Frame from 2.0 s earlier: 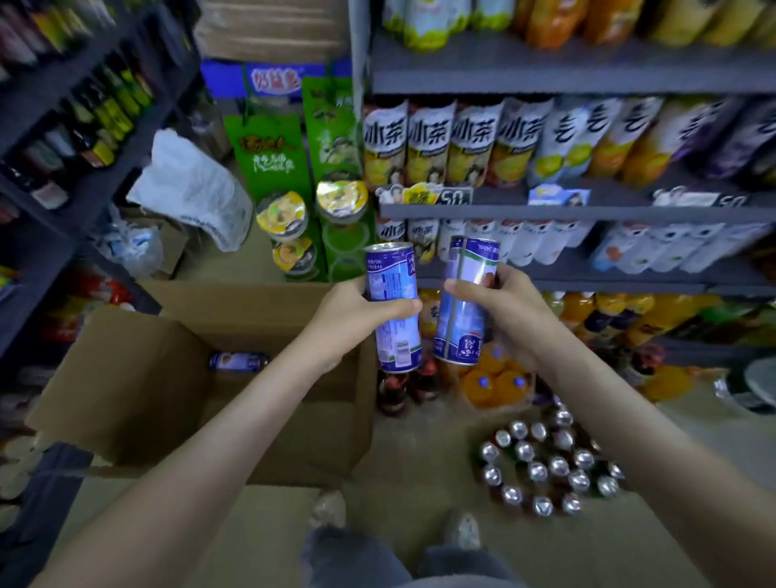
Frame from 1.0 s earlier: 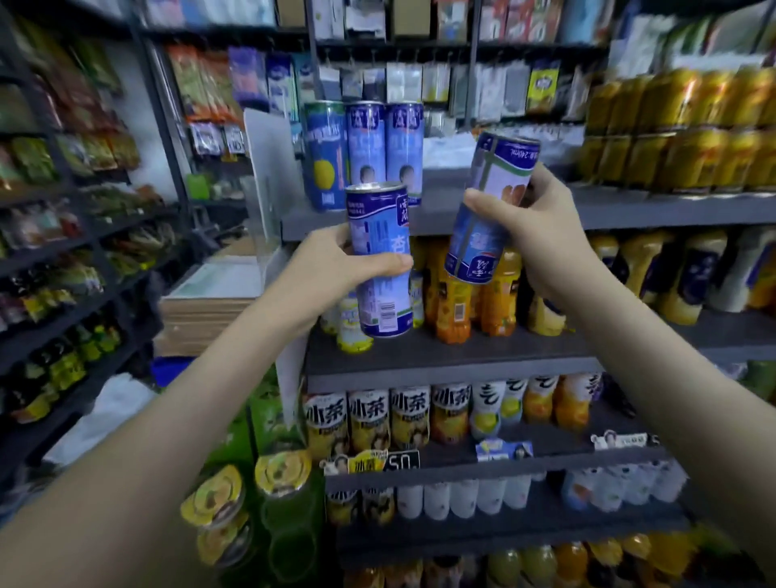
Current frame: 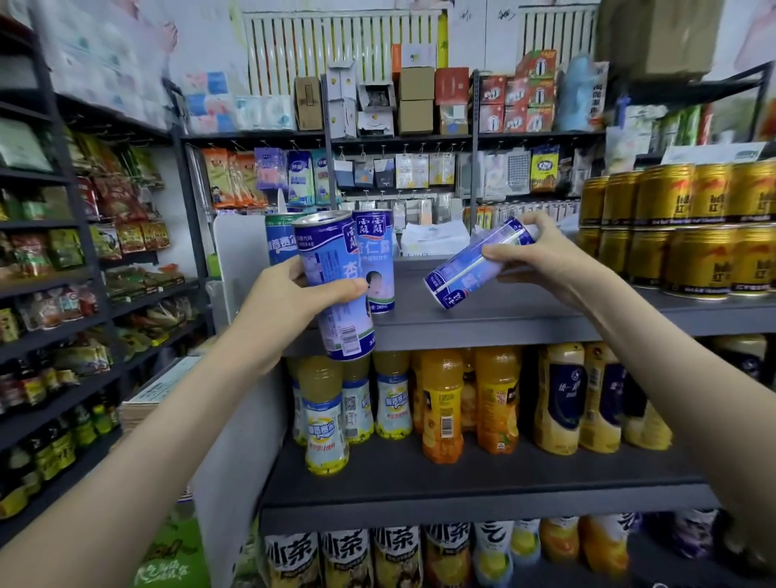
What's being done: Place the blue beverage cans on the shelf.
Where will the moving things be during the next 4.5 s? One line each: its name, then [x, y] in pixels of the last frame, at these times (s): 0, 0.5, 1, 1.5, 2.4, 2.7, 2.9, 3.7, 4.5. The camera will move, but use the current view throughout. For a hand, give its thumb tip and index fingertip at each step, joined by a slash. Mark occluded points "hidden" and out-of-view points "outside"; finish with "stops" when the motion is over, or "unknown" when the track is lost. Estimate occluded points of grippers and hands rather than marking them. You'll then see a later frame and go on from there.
blue almond drink can: [336, 285] [347, 267] [319, 237] [311, 231] [322, 247] [368, 253] [392, 243] [415, 255] [405, 254]
blue almond drink can: [479, 263] [470, 284] [447, 247] [417, 245] [400, 238] [400, 238] hidden hidden hidden
left hand: [360, 281]/[351, 259] [370, 263]/[363, 242] [350, 242]/[334, 217] [327, 223]/[319, 220] [352, 254]/[338, 235] [397, 265]/[388, 243] [417, 247]/[400, 213] [382, 232]/[371, 207] [382, 236]/[374, 198]
right hand: [482, 256]/[507, 229] [461, 301]/[472, 276] [435, 264]/[439, 262] [405, 260]/[411, 250] [410, 200]/[422, 185] [366, 235]/[356, 207] [395, 220]/[389, 208] [409, 283]/[416, 256] [395, 284]/[406, 257]

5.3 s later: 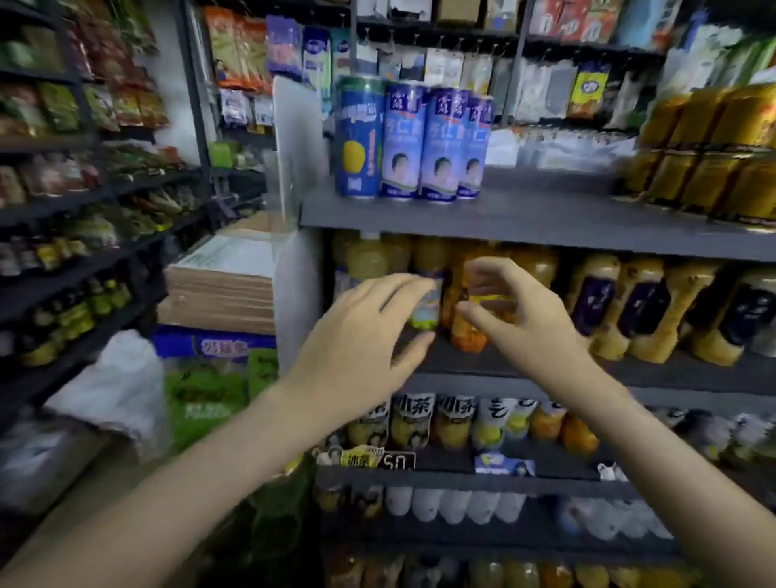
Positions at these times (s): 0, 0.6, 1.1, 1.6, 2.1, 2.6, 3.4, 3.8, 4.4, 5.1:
left hand: [429, 327]/[427, 284] outside outside outside outside outside outside outside outside outside
right hand: [456, 303]/[461, 266] outside outside outside outside outside outside outside outside outside

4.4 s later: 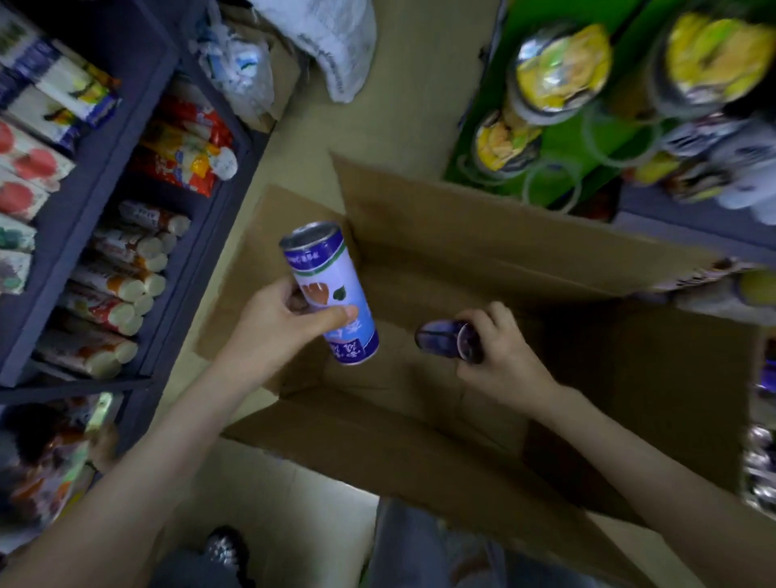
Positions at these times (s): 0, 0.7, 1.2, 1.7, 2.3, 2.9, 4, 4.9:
blue almond drink can: [331, 293] outside hidden hidden hidden hidden hidden hidden
left hand: [362, 319]/[341, 284] outside unknown

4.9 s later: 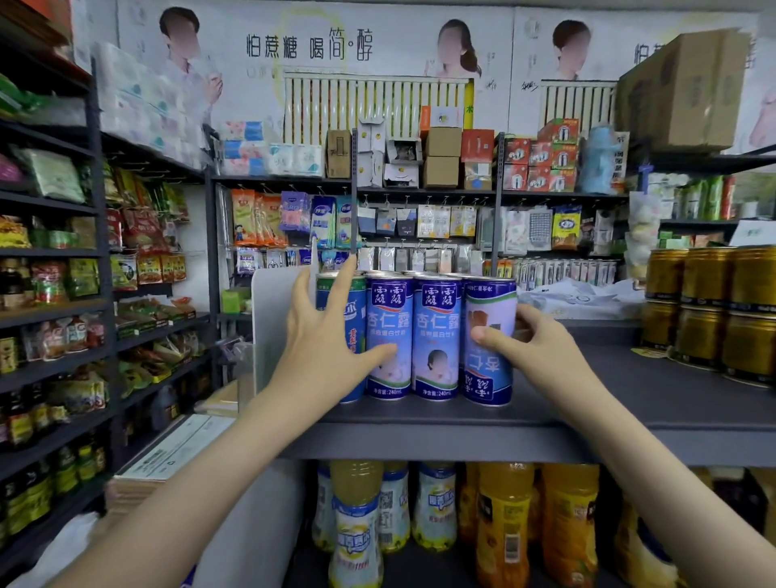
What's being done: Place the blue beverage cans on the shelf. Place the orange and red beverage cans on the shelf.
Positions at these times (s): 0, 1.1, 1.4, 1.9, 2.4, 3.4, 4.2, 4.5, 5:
blue almond drink can: [489, 342] [598, 309] [571, 350] [525, 338] [485, 342] [482, 343] hidden hidden hidden
left hand: [394, 343]/[353, 250] [426, 357]/[406, 288] [414, 362]/[401, 280] [405, 355]/[400, 270] [402, 368]/[345, 264] [419, 390]/[405, 295] outside outside unknown
right hand: [472, 330]/[483, 313] [578, 339]/[588, 295] [576, 370]/[587, 321] [524, 318]/[534, 261] [471, 358]/[504, 269] [458, 389]/[491, 296] outside unknown

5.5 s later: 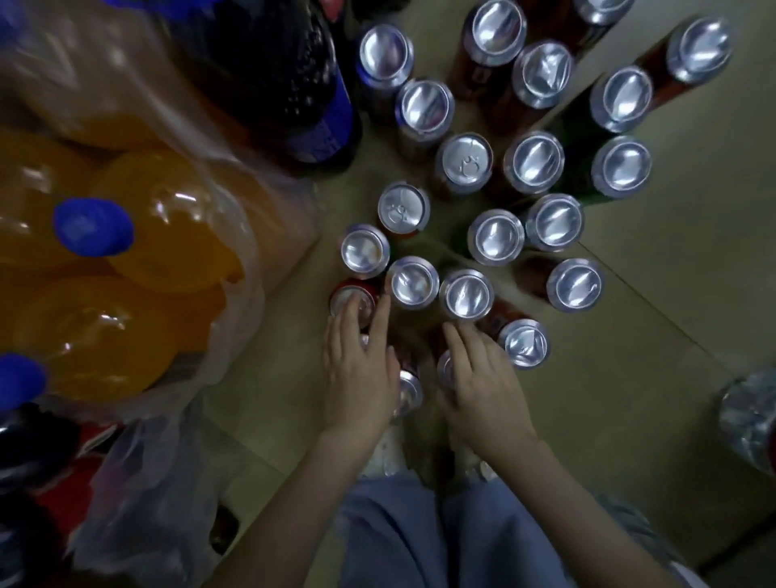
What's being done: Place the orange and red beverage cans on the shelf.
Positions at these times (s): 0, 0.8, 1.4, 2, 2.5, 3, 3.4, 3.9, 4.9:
orange and white soda can: [404, 211] [403, 206] [398, 205] [513, 89] hidden hidden hidden hidden hidden
orange and white soda can: [463, 166] [463, 166] [465, 164] [762, 10] hidden hidden hidden hidden hidden
left hand: [386, 354]/[380, 298] [395, 269]/[357, 219] [438, 220]/[402, 212] [622, 170]/[470, 156] unknown
right hand: [444, 381]/[455, 330] [405, 239]/[413, 176] [457, 192]/[482, 120] [684, 70]/outside unknown

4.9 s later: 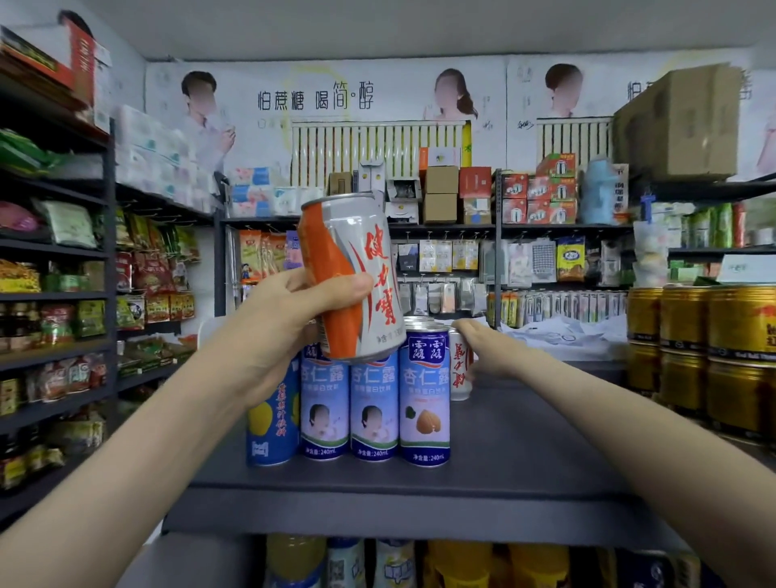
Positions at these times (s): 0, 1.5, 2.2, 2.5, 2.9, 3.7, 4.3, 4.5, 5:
orange and white soda can: [353, 275] [490, 387] [468, 379] [464, 373] [464, 374] hidden hidden hidden hidden
left hand: [367, 289]/[372, 272] [438, 415]/[421, 328] [435, 402]/[415, 322] [437, 405]/[413, 325] [433, 393]/[413, 324] unknown
right hand: [467, 371]/[452, 324] [475, 362]/[499, 325] [469, 393]/[463, 323] [465, 388]/[459, 329] [483, 401]/[477, 328] unknown

